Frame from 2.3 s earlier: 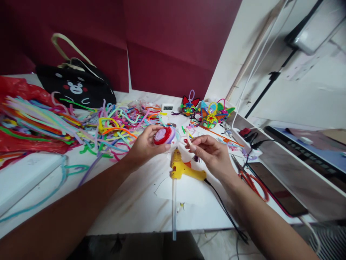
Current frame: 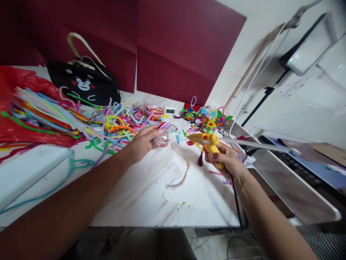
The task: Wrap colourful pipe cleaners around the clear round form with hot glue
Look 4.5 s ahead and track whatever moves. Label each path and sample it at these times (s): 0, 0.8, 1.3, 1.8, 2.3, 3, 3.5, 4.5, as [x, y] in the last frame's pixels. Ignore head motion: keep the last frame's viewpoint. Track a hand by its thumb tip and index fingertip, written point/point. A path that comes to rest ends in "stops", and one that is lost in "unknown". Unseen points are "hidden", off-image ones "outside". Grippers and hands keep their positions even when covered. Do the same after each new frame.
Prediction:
clear round form with red and lilac pipe cleaner coils: [162, 136] [168, 137] [168, 139] stops
yellow hot glue gun: [208, 142] [213, 155] [207, 161] [207, 161] [206, 162] [205, 162] [207, 161] [209, 160]
left hand: [164, 131]/[163, 128] [173, 144]/[170, 130] [174, 148]/[171, 131] stops
right hand: [208, 156]/[206, 149] [207, 166]/[200, 164] [200, 171]/[197, 175] [200, 169]/[198, 176] [199, 170]/[199, 176] [199, 171]/[198, 175] [200, 170]/[200, 175] [201, 169]/[202, 175]

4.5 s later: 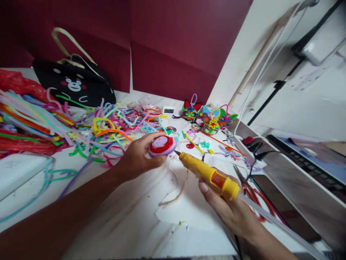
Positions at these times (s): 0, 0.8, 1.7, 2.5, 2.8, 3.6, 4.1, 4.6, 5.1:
clear round form with red and lilac pipe cleaner coils: [162, 146] [163, 146] [157, 139] [155, 136] [156, 136] [161, 145] [162, 148] stops
yellow hot glue gun: [210, 176] [211, 174] [205, 159] [195, 177] stops
cream pipe cleaner: [184, 185] [184, 185] [184, 185] [171, 166] [170, 161] [176, 150] [175, 153] [175, 155] [174, 158]
left hand: [167, 157]/[165, 135] [167, 158]/[166, 135] [163, 147]/[162, 129] [159, 143]/[159, 127] [159, 145]/[160, 128] [164, 155]/[165, 136] [165, 159]/[167, 138] [166, 161]/[168, 139] [167, 160]/[167, 139]
right hand: [201, 185]/[201, 192] [202, 182]/[203, 192] [199, 168]/[205, 167] [178, 200]/[174, 200] [169, 193]/[170, 198] [178, 158]/[178, 162] [176, 159]/[177, 163] [176, 159]/[178, 165] [174, 159]/[177, 167]

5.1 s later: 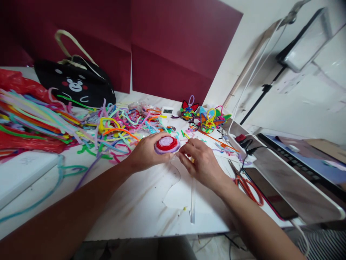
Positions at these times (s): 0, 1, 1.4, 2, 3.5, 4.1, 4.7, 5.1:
clear round form with red and lilac pipe cleaner coils: [167, 145] [167, 147] [169, 149] [171, 152] [172, 156] [172, 157] [175, 159] [175, 160]
cream pipe cleaner: [180, 151] [180, 152] [182, 153] [182, 158] [185, 162] [185, 165] [185, 168] [184, 169]
left hand: [172, 154]/[171, 136] [170, 155]/[171, 138] [171, 158]/[173, 141] [173, 163]/[178, 143] [172, 170]/[179, 148] [173, 170]/[181, 151] [174, 173]/[183, 154] [175, 174]/[179, 152]
right hand: [179, 152]/[181, 159] [182, 151]/[185, 154] [183, 153]/[184, 155] [185, 156]/[186, 158] [187, 163]/[191, 158] [188, 166]/[191, 159] [191, 171]/[193, 160] [190, 169]/[193, 160]

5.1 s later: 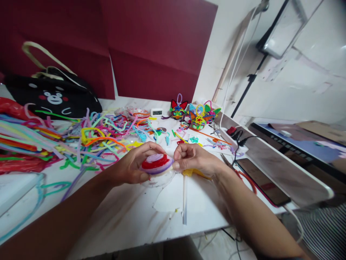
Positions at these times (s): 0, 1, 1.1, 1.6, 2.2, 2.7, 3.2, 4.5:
clear round form with red and lilac pipe cleaner coils: [157, 164] [159, 158] [158, 158] [160, 151] [161, 150] [161, 150] [157, 151] [153, 147]
cream pipe cleaner: [169, 172] [162, 165] [161, 164] [161, 156] [161, 156] [163, 155] [163, 160] [164, 154]
left hand: [156, 180]/[163, 155] [151, 163]/[156, 148] [151, 162]/[155, 148] [152, 152]/[157, 142] [152, 151]/[158, 141] [157, 152]/[158, 142] [163, 162]/[158, 142] [156, 154]/[152, 138]
right hand: [172, 172]/[177, 161] [172, 167]/[170, 153] [171, 166]/[171, 150] [170, 158]/[175, 145] [170, 161]/[175, 144] [165, 160]/[177, 144] [162, 163]/[174, 147] [169, 154]/[171, 155]

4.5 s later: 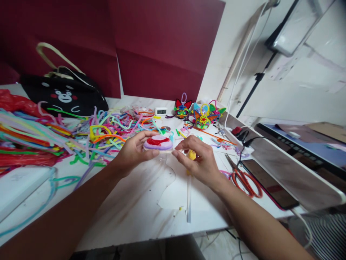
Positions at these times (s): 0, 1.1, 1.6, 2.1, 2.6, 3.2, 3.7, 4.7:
clear round form with red and lilac pipe cleaner coils: [158, 144] [141, 130] [145, 131] [146, 132] [145, 131] [172, 179] [170, 180] [164, 165]
yellow hot glue gun: [191, 160] [192, 162] [207, 146] [202, 135] [233, 120] [195, 132] [200, 128] [191, 97]
cream pipe cleaner: [169, 152] [158, 131] [161, 137] [161, 138] [163, 137] [184, 207] [185, 212] [183, 186]
dark purple tassel with cord: hidden [197, 149] [181, 153] [184, 158] [221, 141] [173, 148] [172, 149] [177, 113]
left hand: [161, 152]/[158, 136] [146, 134]/[139, 126] [150, 138]/[141, 125] [152, 139]/[142, 127] [151, 136]/[142, 126] [158, 192]/[177, 167] [158, 194]/[175, 169] [157, 175]/[169, 158]
right hand: [175, 152]/[176, 153] [201, 170]/[191, 154] [202, 153]/[206, 144] [192, 144]/[195, 144] [219, 130]/[221, 125] [195, 150]/[187, 144] [195, 146]/[194, 134] [179, 108]/[186, 103]

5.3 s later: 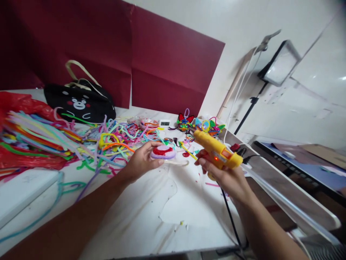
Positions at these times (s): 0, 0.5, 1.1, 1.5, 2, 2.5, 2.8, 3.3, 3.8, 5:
yellow hot glue gun: [217, 152] [197, 177] [198, 180] [197, 180] [196, 181] [197, 179] [198, 177] [195, 180] [199, 177] [196, 180]
cream pipe cleaner: [177, 163] [179, 154] stops
right hand: [200, 159]/[201, 154] [186, 187]/[185, 177] [187, 189]/[189, 189] [186, 187]/[191, 189] [185, 188]/[190, 189] [186, 186]/[191, 189] [188, 184]/[193, 187] [187, 187]/[195, 191] [188, 183]/[196, 187] [187, 186]/[196, 191]

